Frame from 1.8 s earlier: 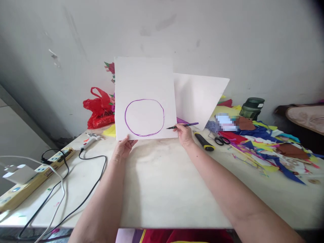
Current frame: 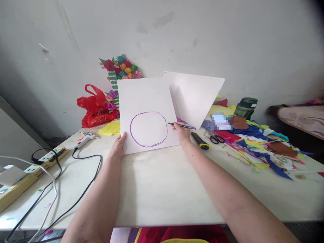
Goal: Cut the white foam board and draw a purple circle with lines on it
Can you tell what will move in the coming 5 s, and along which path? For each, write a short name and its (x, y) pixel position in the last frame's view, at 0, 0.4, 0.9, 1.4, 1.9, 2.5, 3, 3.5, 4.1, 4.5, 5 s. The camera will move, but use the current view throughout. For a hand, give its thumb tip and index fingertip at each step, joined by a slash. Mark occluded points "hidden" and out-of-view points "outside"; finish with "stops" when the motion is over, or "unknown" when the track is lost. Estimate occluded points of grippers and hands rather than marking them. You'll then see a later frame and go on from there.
right hand: (175, 123)/(174, 123) (174, 122)/(173, 122) (170, 119)/(170, 117) stops

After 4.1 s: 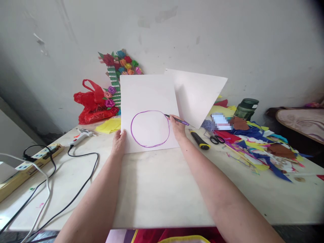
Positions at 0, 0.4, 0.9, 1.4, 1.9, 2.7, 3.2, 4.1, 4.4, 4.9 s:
purple and black marker: (177, 119) (178, 119) (180, 119) (180, 120) (180, 121) (181, 120) (167, 123) (150, 135) stops
left hand: (125, 131)/(125, 131) (125, 131)/(125, 131) (124, 131)/(124, 131) (124, 131)/(123, 131) (123, 130)/(122, 131) (122, 130)/(123, 132) (125, 131)/(127, 133) (127, 131)/(128, 135) stops
right hand: (171, 117)/(169, 116) (172, 117)/(170, 117) (173, 117)/(171, 117) (174, 118)/(172, 119) (174, 119)/(172, 121) (174, 117)/(173, 117) (160, 122)/(158, 123) (140, 137)/(142, 141) stops

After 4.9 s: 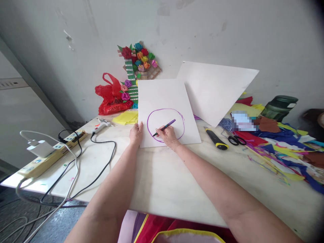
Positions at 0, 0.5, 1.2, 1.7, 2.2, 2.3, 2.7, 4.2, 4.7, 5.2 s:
right hand: (155, 129)/(156, 134) (156, 130)/(157, 135) (157, 131)/(159, 136) (159, 132)/(161, 136) (161, 131)/(163, 135) (161, 130)/(163, 134) (158, 131)/(160, 136) (159, 132)/(161, 136) (161, 132)/(163, 136) (163, 132)/(164, 136)

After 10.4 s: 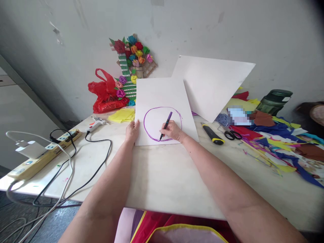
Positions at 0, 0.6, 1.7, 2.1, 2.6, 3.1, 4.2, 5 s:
right hand: (160, 131)/(163, 133) (160, 131)/(162, 134) (163, 131)/(165, 132) (162, 131)/(164, 133) (162, 132)/(165, 133) (163, 132)/(166, 133) (167, 129)/(169, 131) (162, 130)/(165, 132)

